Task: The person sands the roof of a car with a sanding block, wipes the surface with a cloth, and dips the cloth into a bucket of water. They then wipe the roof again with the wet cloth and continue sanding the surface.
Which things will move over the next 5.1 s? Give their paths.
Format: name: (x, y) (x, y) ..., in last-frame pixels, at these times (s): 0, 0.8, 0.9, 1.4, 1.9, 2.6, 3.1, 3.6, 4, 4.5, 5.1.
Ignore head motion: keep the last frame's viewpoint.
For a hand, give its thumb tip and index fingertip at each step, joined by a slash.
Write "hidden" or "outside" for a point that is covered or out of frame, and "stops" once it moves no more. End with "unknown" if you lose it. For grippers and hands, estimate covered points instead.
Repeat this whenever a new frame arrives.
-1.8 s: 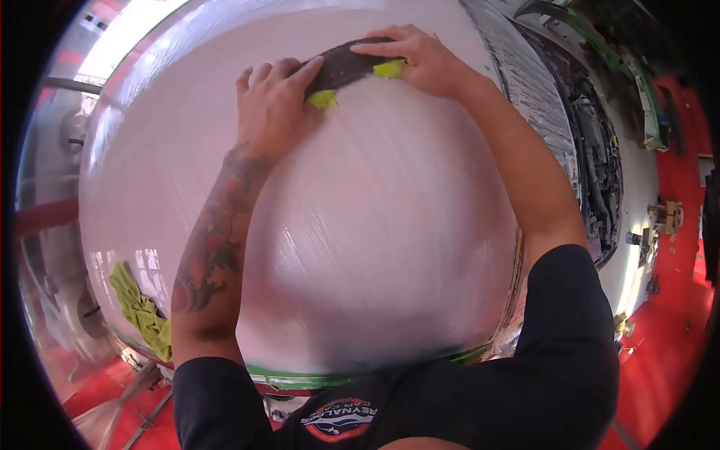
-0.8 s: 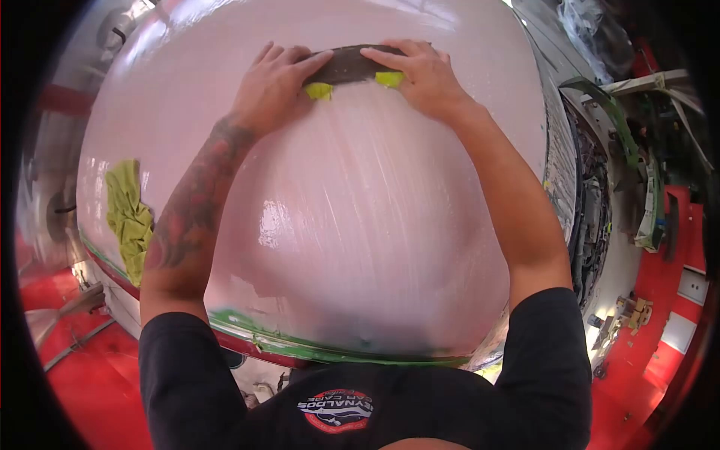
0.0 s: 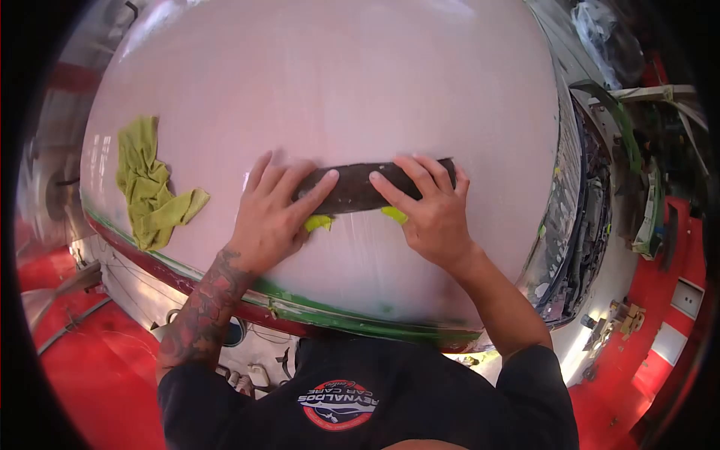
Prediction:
black sanding block: (367, 187) (378, 289) (376, 257) (335, 4) (384, 279) (401, 107) (449, 168) (456, 121) (474, 295) (494, 49) (494, 273)
left hand: (303, 217)/(336, 172) (321, 305)/(348, 277) (316, 279)/(345, 244) (291, 23)/outside (325, 298)/(358, 266) (347, 132)/(373, 92) (387, 186)/(431, 149) (404, 133)/(440, 103) (439, 291)/(474, 275) (455, 46)/(480, 33) (451, 278)/(491, 256)
right hand: (404, 203)/(377, 180) (406, 299)/(387, 283) (407, 269)/(385, 250) (378, 14)/outside (413, 286)/(394, 271) (438, 126)/(411, 103) (479, 191)/(458, 162) (487, 147)/(467, 119) (473, 310)/(477, 290) (512, 70)/(504, 50) (497, 288)/(499, 265)

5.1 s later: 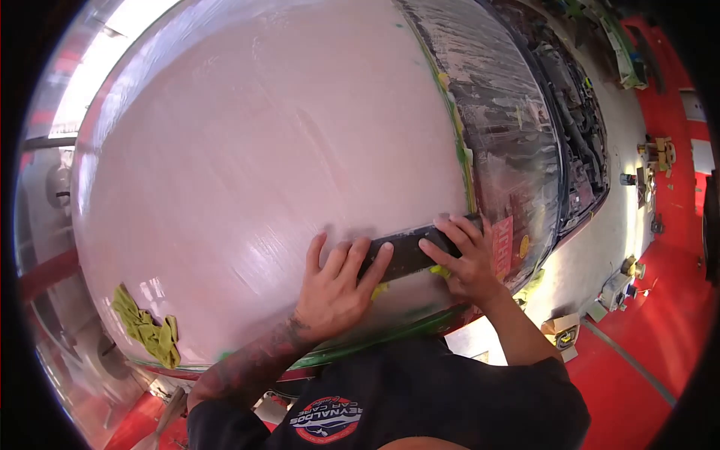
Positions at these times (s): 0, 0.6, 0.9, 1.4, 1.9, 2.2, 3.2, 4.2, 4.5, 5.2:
black sanding block: (416, 250) (336, 107) (397, 313) (222, 62) (354, 318) (179, 170) (188, 205) (198, 206) (156, 140) (244, 165)
left hand: (364, 284)/(385, 243) (286, 145)/(305, 101) (348, 336)/(365, 309) (196, 103)/(200, 66) (315, 349)/(317, 321) (166, 216)/(156, 182) (181, 247)/(166, 216) (192, 252)/(174, 215) (151, 177)/(142, 149) (226, 216)/(214, 173)
right hand: (445, 255)/(420, 237) (390, 113)/(348, 96) (428, 313)/(401, 305) (252, 53)/(230, 49) (386, 314)/(355, 310) (216, 151)/(183, 158) (225, 181)/(191, 193) (233, 184)/(198, 193) (180, 127)/(161, 127) (296, 147)/(249, 151)

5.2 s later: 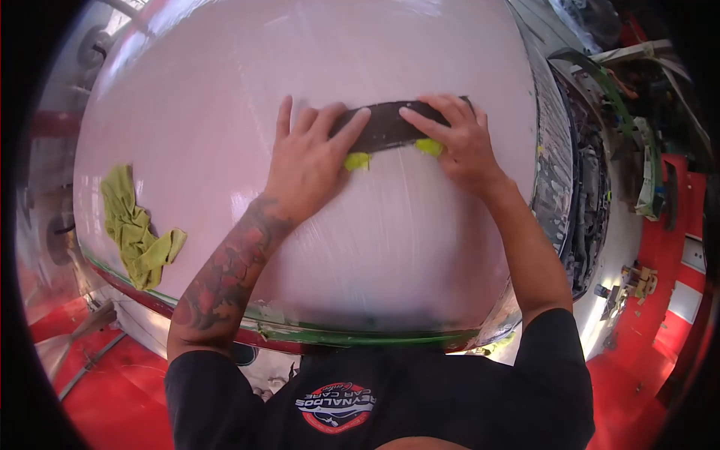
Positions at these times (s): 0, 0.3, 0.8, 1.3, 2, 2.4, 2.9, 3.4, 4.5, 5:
black sanding block: (394, 124) (354, 25) (448, 299) (438, 35) (499, 175) (488, 91) (462, 251) (392, 62) (329, 196) (298, 122)
left hand: (338, 158)/(366, 111) (312, 48)/(329, 18) (394, 310)/(435, 285) (395, 45)/(420, 22) (458, 176)/(491, 157) (443, 91)/(476, 74) (413, 272)/(448, 239) (343, 84)/(369, 49) (281, 229)/(294, 186) (252, 164)/(264, 119)
right hand: (440, 139)/(404, 116) (399, 36)/(367, 21) (459, 312)/(454, 293) (466, 57)/(450, 35) (513, 202)/(507, 172) (513, 123)/(497, 91) (481, 265)/(468, 244) (433, 83)/(405, 57) (371, 209)/(341, 187) (343, 130)/(309, 113)

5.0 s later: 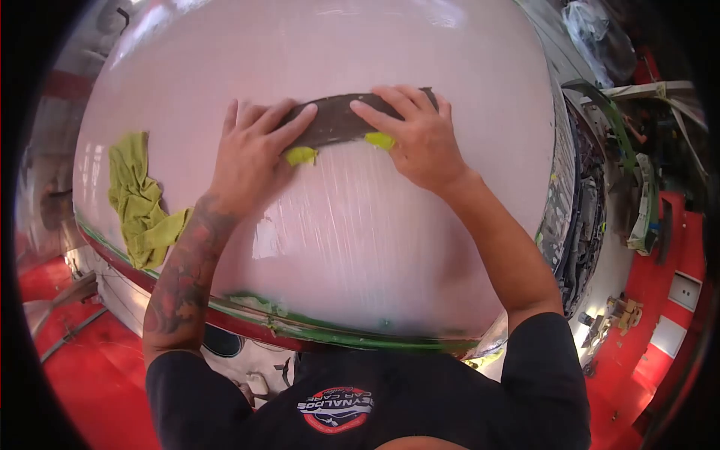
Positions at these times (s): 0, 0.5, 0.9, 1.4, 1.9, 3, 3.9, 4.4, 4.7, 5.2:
black sanding block: (347, 117) (375, 171) (423, 250) (443, 98) (494, 254) (479, 306) (554, 377) (537, 392) (543, 380) (537, 379)
yellow-green cloth: (141, 205) (141, 205) (141, 205) (141, 205) (141, 205) (138, 207) (337, 28) (515, 220) (412, 131) (200, 154)
left hand: (291, 151)/(314, 107) (320, 203)/(343, 160) (360, 268)/(399, 235) (398, 116)/(424, 85) (447, 264)/(488, 240) (222, 242)/(190, 193) (394, 25)/outside (524, 242)/(547, 221) (428, 139)/(442, 101) (224, 173)/(206, 136)
right hand: (388, 133)/(359, 110) (415, 189)/(387, 164) (450, 266)/(433, 242) (477, 123)/(453, 96) (503, 274)/(499, 248) (486, 348)/(496, 326) (541, 388)/(546, 382) (526, 402)/(530, 392) (531, 391)/(534, 379) (526, 384)/(531, 372)

